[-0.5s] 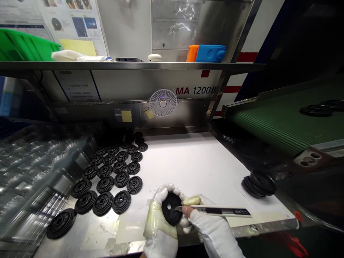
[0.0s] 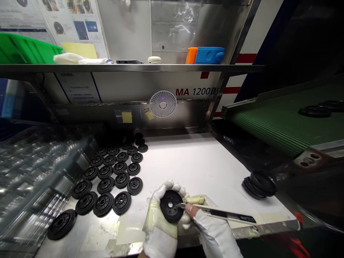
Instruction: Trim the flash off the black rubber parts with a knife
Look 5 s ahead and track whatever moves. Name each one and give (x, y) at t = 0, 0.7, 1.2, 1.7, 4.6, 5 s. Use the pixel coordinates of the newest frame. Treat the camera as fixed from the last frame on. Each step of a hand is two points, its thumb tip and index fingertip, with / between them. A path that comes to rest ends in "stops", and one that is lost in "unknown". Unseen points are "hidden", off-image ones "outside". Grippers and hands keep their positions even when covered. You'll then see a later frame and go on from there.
utility knife: (217, 213) (227, 214) (229, 222) hidden (189, 196) (187, 191)
black rubber disc: (172, 206) (180, 210) (182, 212) (181, 215) (148, 155) (148, 155)
black rubber disc: (314, 112) (314, 112) (314, 112) (314, 112) (185, 214) (160, 202)
left hand: (166, 185)/(169, 184) (189, 209)/(180, 197) (187, 206)/(180, 199) (193, 216)/(182, 201) unknown
right hand: (188, 201)/(188, 205) (203, 200)/(196, 199) (196, 209)/(199, 220) unknown

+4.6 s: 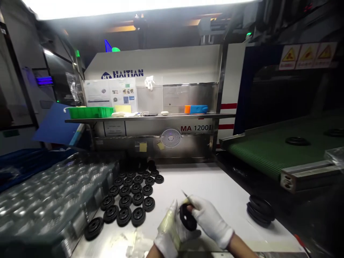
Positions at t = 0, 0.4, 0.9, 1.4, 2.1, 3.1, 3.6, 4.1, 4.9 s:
utility knife: (190, 201) (190, 199) (183, 213) (178, 221) (175, 220) (179, 221) (177, 226) (175, 224) (178, 223)
black rubber disc: (188, 217) (170, 212) (170, 210) (169, 208) (170, 208) (171, 211) stops
right hand: (191, 207)/(186, 210) (191, 201)/(189, 208) (186, 212)/(186, 222) (179, 219)/(179, 227) (178, 220)/(176, 227) (180, 220)/(178, 227) (180, 224)/(177, 230) (178, 221)/(176, 230) (181, 224)/(178, 229)

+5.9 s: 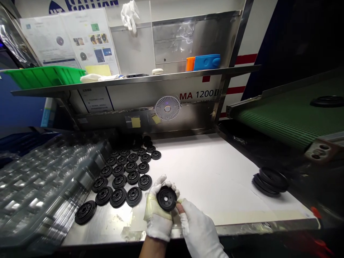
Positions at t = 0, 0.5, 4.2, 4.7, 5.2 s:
utility knife: (178, 204) (180, 204) outside (208, 181) (203, 181)
black rubber disc: (167, 198) (167, 198) (155, 163) stops
black rubber disc: (328, 101) (328, 101) outside (221, 202) (177, 206)
right hand: (181, 208)/(176, 207) (182, 208)/(177, 208) (330, 86)/(333, 87) (207, 194)/(203, 193) (203, 182)/(199, 191)

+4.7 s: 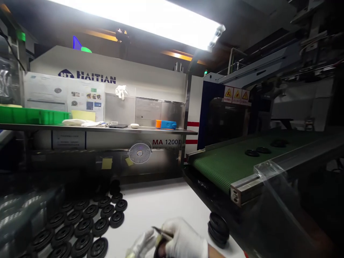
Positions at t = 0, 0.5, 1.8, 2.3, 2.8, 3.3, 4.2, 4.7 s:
utility knife: (163, 233) (157, 233) outside outside outside outside outside outside
black rubber disc: (160, 249) outside outside (126, 257) outside outside outside outside
right hand: (160, 250)/(158, 249) (156, 233)/(154, 247) outside outside outside outside outside outside

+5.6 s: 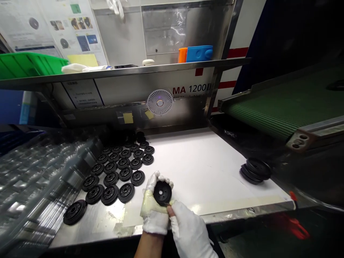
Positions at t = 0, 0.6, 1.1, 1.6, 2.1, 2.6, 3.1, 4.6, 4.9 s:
utility knife: (170, 206) (172, 205) (171, 206) (171, 210) (209, 209) (212, 215) (218, 226) (210, 223) (206, 218)
black rubber disc: (162, 192) (163, 193) (163, 195) (160, 195) (161, 196) (164, 203) (165, 212) (165, 217) (164, 217)
left hand: (158, 177)/(157, 174) (157, 179)/(156, 173) (158, 181)/(156, 173) (154, 180)/(155, 178) (154, 179)/(156, 177) (153, 182)/(160, 179) (158, 186)/(160, 186) (159, 198)/(161, 193) (159, 197)/(162, 193)
right hand: (173, 206)/(172, 213) (174, 207)/(172, 212) (174, 208)/(172, 213) (173, 211)/(169, 216) (197, 220)/(200, 202) (203, 200)/(197, 193) (197, 210)/(191, 207) (176, 211)/(179, 216) (176, 211)/(178, 217)

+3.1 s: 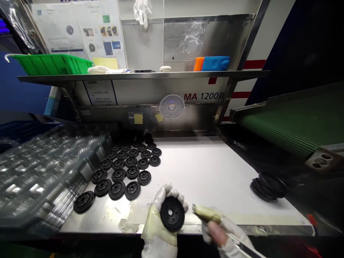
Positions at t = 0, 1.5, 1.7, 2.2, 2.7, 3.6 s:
utility knife: (228, 235) (219, 231) (215, 225) (224, 225) (231, 231) (234, 225)
black rubber disc: (173, 214) (173, 218) (172, 218) (176, 212) (181, 221) hidden
left hand: (167, 187)/(169, 187) (168, 199)/(170, 194) (167, 198)/(170, 194) (170, 194)/(176, 189) (187, 220)/(182, 209) unknown
right hand: (207, 215)/(199, 212) (185, 214)/(187, 219) (184, 213)/(186, 220) (195, 208)/(193, 211) (201, 214)/(199, 232) (209, 220)/(205, 232)

